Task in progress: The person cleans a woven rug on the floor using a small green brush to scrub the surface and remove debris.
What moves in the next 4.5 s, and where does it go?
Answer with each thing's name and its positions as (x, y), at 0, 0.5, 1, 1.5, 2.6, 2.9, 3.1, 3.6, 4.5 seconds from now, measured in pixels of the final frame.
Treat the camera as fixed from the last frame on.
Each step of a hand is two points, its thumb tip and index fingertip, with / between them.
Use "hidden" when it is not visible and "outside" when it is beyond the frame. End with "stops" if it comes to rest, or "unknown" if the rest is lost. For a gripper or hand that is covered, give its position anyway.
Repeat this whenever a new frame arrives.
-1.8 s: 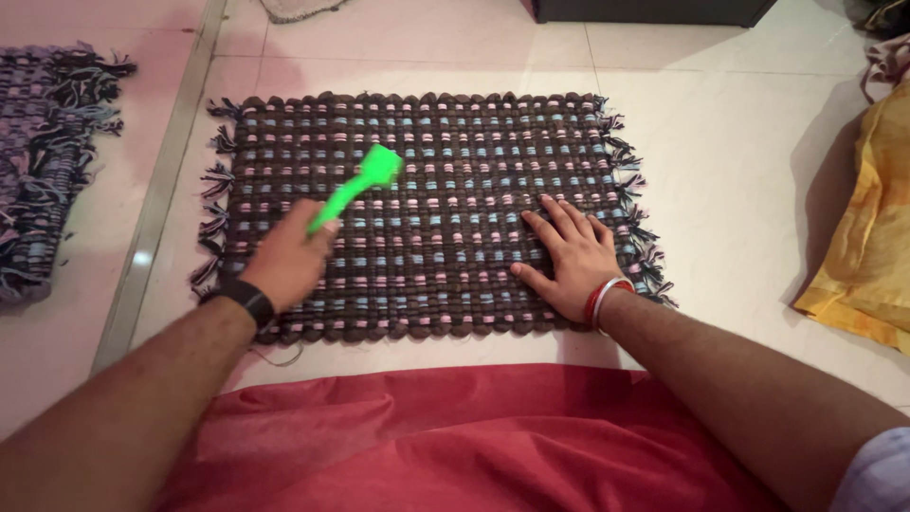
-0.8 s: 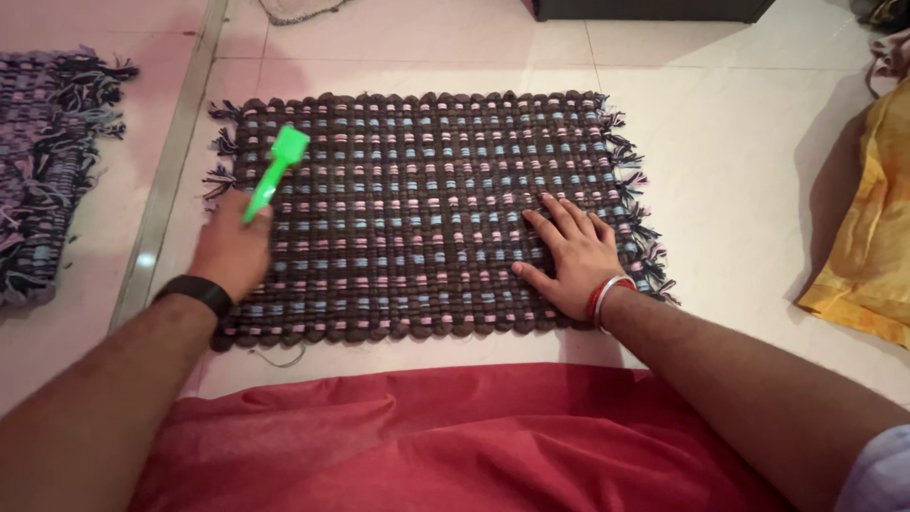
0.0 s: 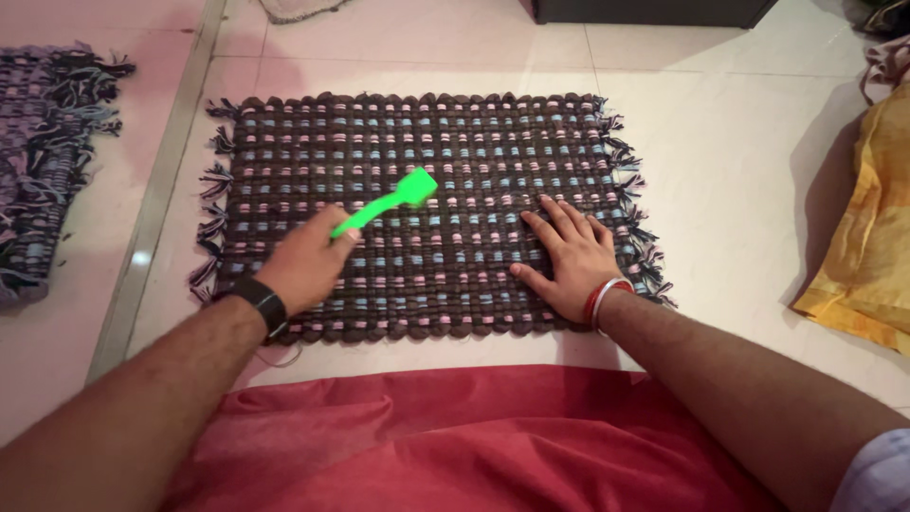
small green scrub brush: (384, 203) (351, 180) (267, 171) (384, 175) (357, 135) (255, 128) (256, 127) (238, 125) (269, 148)
left hand: (349, 235)/(341, 232) (328, 221)/(322, 220) (260, 207)/(250, 201) (350, 204)/(342, 206) (334, 171)/(337, 177) (256, 157)/(251, 157) (261, 154)/(257, 158) (247, 155)/(247, 158) (253, 179)/(253, 192)

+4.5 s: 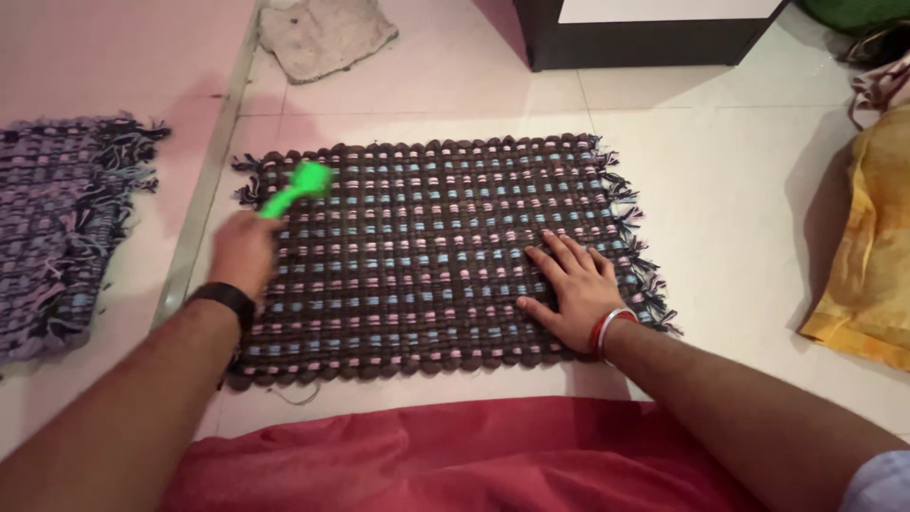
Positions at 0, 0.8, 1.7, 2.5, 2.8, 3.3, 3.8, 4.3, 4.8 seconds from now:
small green scrub brush: (289, 195) (367, 216) (430, 218) (620, 166) (423, 195) (621, 165) (542, 188) (470, 262) (607, 210)
left hand: (274, 223)/(274, 235) (333, 237)/(333, 241) (436, 272)/(447, 263) (407, 314)/(381, 259) (408, 314)/(383, 257) (407, 314)/(385, 258) (408, 314)/(384, 259) (426, 336)/(402, 272) (427, 337)/(410, 277)
right hand: (521, 302)/(531, 247) (519, 303)/(530, 247) (434, 231)/(419, 241) (610, 175)/(611, 180) (448, 214)/(447, 213) (624, 182)/(618, 184) (559, 207)/(563, 201) (501, 269)/(507, 273) (632, 216)/(650, 223)

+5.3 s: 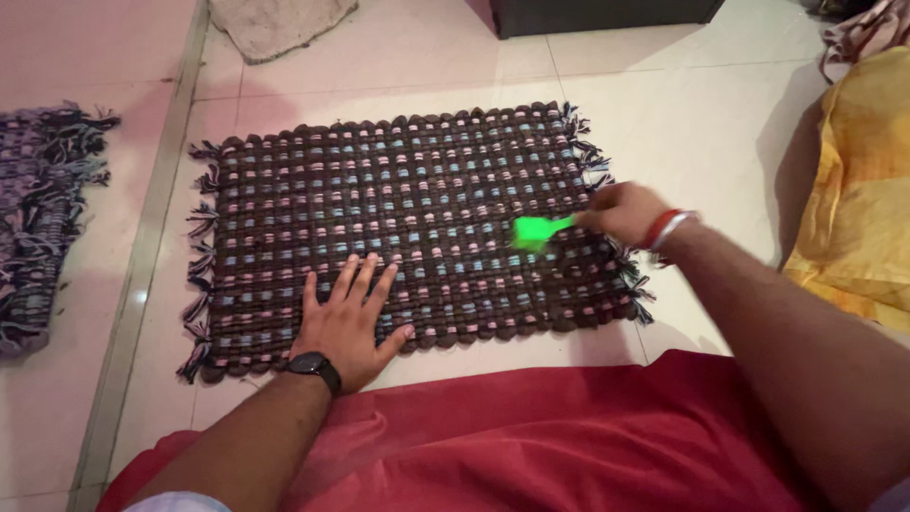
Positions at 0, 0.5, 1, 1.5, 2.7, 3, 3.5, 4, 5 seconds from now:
small green scrub brush: (560, 223) (485, 287) (588, 220) (594, 269) (452, 278) (554, 194) (505, 217) (453, 260) (540, 192)
right hand: (575, 220)/(590, 216) (486, 279)/(513, 266) (580, 211)/(621, 208) (584, 263)/(621, 255) (459, 281)/(474, 273) (553, 201)/(574, 198) (512, 223)/(521, 210) (465, 266)/(466, 259) (546, 202)/(553, 193)

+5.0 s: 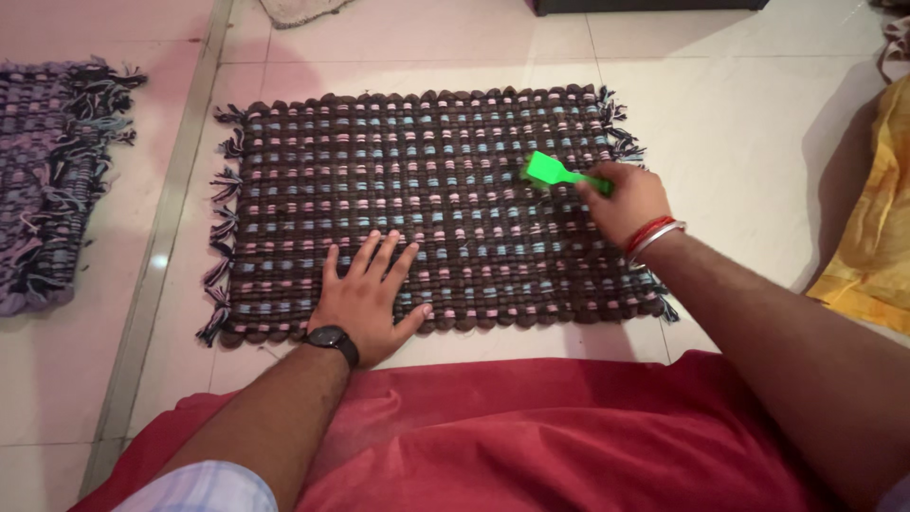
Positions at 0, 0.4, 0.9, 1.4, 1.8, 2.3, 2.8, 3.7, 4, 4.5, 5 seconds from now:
small green scrub brush: (572, 178) (501, 227) (503, 229) (567, 204) (512, 245) (497, 245) (576, 206) (500, 243) (566, 200) (522, 227) (488, 256)
right hand: (577, 189)/(585, 180) (515, 235)/(517, 226) (511, 237)/(512, 229) (565, 213)/(567, 198) (517, 254)/(515, 240) (501, 256)/(497, 243) (577, 216)/(579, 203) (504, 253)/(501, 239) (564, 210)/(566, 196) (524, 239)/(525, 224) (495, 261)/(492, 248)

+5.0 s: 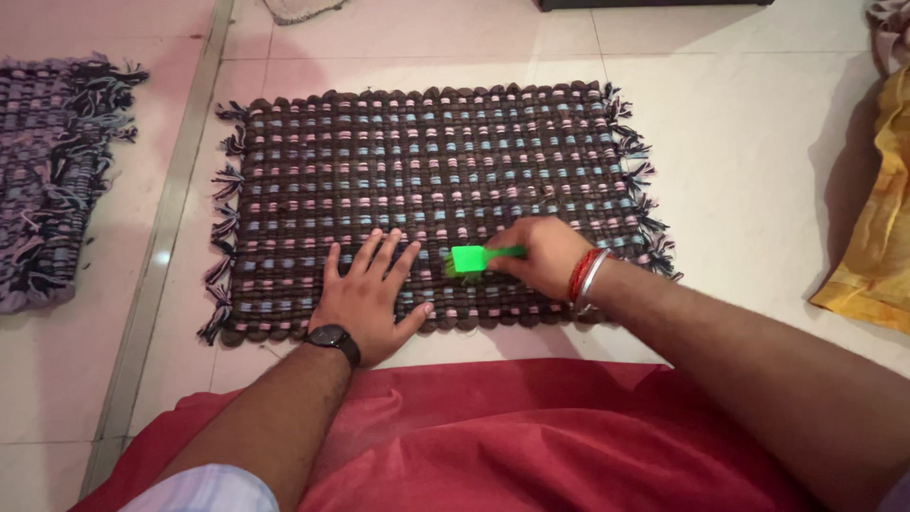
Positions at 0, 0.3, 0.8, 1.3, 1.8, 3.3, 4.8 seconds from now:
small green scrub brush: (491, 255) (566, 198) (533, 217) (486, 262) (506, 235) (522, 229) (552, 207)
right hand: (498, 260)/(495, 247) (558, 205)/(564, 192) (533, 229)/(537, 215) (491, 271)/(488, 255) (507, 245)/(508, 233) (524, 240)/(523, 227) (537, 225)/(559, 209)

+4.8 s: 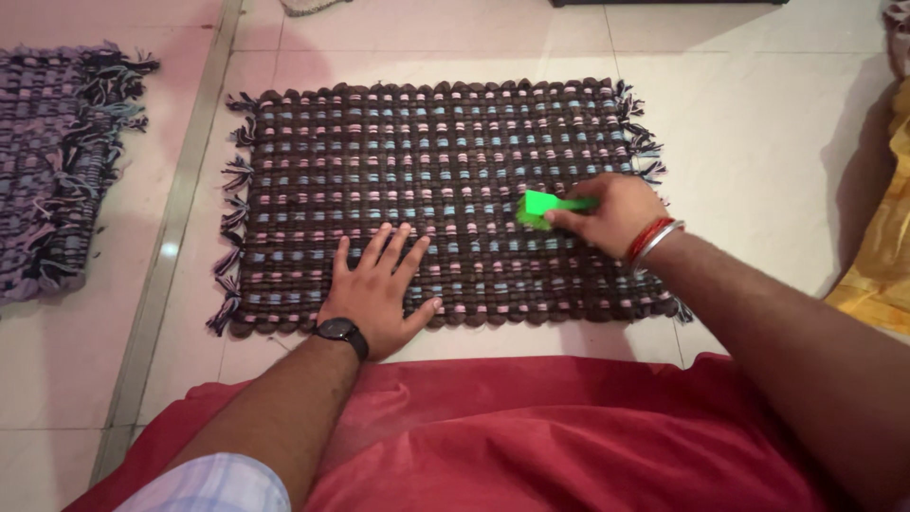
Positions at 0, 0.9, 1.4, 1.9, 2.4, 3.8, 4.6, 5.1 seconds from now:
small green scrub brush: (562, 205) (495, 251) (484, 256) (483, 259) (497, 243) (526, 230) (547, 221) (537, 218)
right hand: (547, 222)/(568, 207) (500, 259)/(504, 249) (491, 263)/(492, 251) (493, 267)/(492, 253) (504, 254)/(504, 245) (533, 239)/(538, 231) (543, 231)/(553, 225) (537, 228)/(546, 216)

